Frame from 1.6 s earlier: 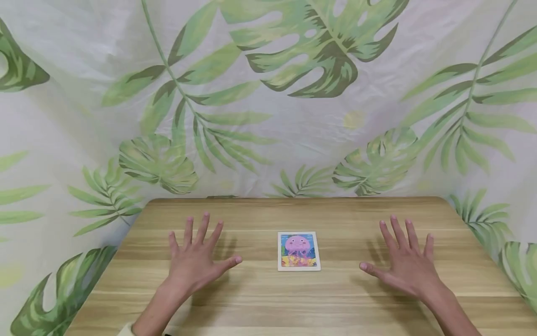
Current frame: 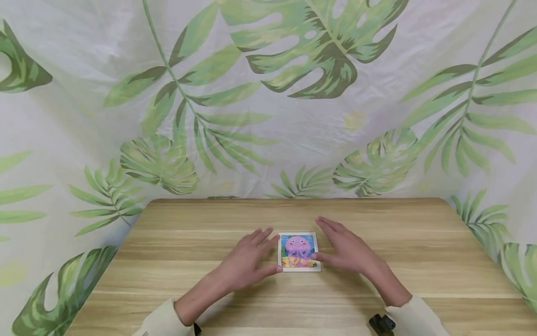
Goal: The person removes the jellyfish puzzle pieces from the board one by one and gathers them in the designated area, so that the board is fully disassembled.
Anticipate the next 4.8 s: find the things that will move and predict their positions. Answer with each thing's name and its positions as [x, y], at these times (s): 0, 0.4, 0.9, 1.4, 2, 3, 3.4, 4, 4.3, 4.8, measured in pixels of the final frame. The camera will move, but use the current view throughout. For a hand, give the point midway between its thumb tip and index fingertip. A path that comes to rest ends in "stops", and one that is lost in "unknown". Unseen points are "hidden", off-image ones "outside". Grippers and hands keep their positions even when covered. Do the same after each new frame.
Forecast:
light blue and pink corner puzzle piece: [286, 241] [286, 241] [286, 241] [286, 241] [286, 241] [287, 241] [287, 239] [287, 239] [287, 238] [308, 242]
left hand: [270, 250] [273, 255] [272, 256] [273, 261] stops
right hand: [305, 235] [295, 237] [283, 237] [279, 238] [279, 238] [280, 238] [280, 236] [278, 233] [282, 231] [300, 236]

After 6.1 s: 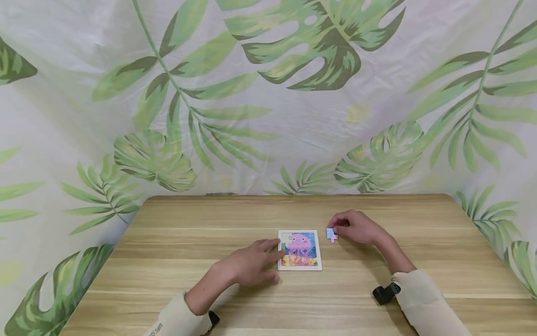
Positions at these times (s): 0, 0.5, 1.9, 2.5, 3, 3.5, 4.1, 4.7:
right hand: [321, 228] [320, 233] [292, 234] [288, 237] [289, 237] [288, 236] stops

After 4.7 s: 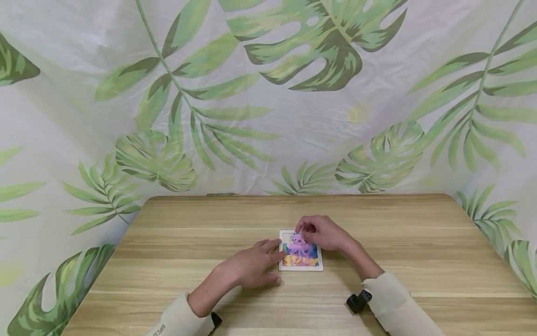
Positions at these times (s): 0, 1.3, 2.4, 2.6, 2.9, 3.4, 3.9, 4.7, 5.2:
pink jellyfish face puzzle piece: [299, 239] [326, 237] [351, 237] [349, 237] [347, 234] stops
right hand: [291, 233] [316, 231] [340, 232] [339, 232] [337, 229] [339, 231] [338, 230] [339, 230] [328, 228]

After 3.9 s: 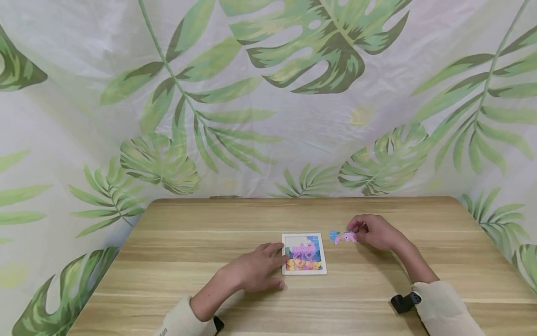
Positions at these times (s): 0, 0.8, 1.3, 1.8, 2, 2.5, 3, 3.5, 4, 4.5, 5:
right hand: [341, 233] [342, 233] [331, 231] [311, 235] [306, 236] [302, 240] [302, 242] [302, 240] [302, 239] [302, 234] [303, 235]

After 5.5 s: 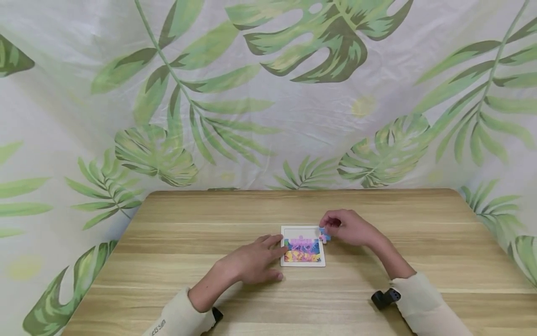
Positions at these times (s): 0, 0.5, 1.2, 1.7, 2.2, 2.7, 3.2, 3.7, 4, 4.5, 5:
darker blue and pink corner puzzle piece: [324, 235] [344, 232] [367, 234] [368, 233] [364, 230] stops
right hand: [314, 228] [333, 226] [353, 227] [353, 226] [350, 224] [350, 223] [354, 226] [354, 225] [346, 225] [326, 227] [299, 235]

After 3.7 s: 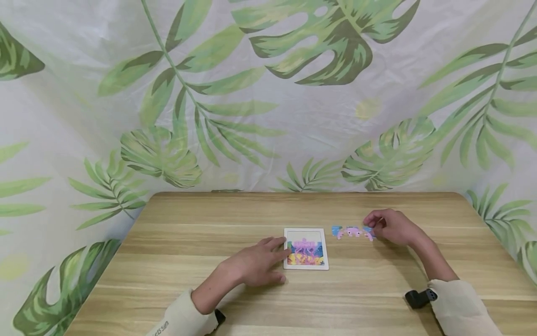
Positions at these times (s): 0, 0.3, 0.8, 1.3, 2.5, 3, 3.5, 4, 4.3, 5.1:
green and purple edge puzzle piece: [292, 247] [292, 247] [292, 247] [292, 247] [292, 247] [292, 247] [292, 246] [309, 244] [322, 241] [342, 246]
left hand: [279, 262] [279, 263] [277, 263] [276, 273] [276, 277] stops
right hand: [358, 228] [350, 228] [330, 229] [303, 238] [287, 245] [285, 243] [285, 240] [301, 237] [313, 235] [332, 240]

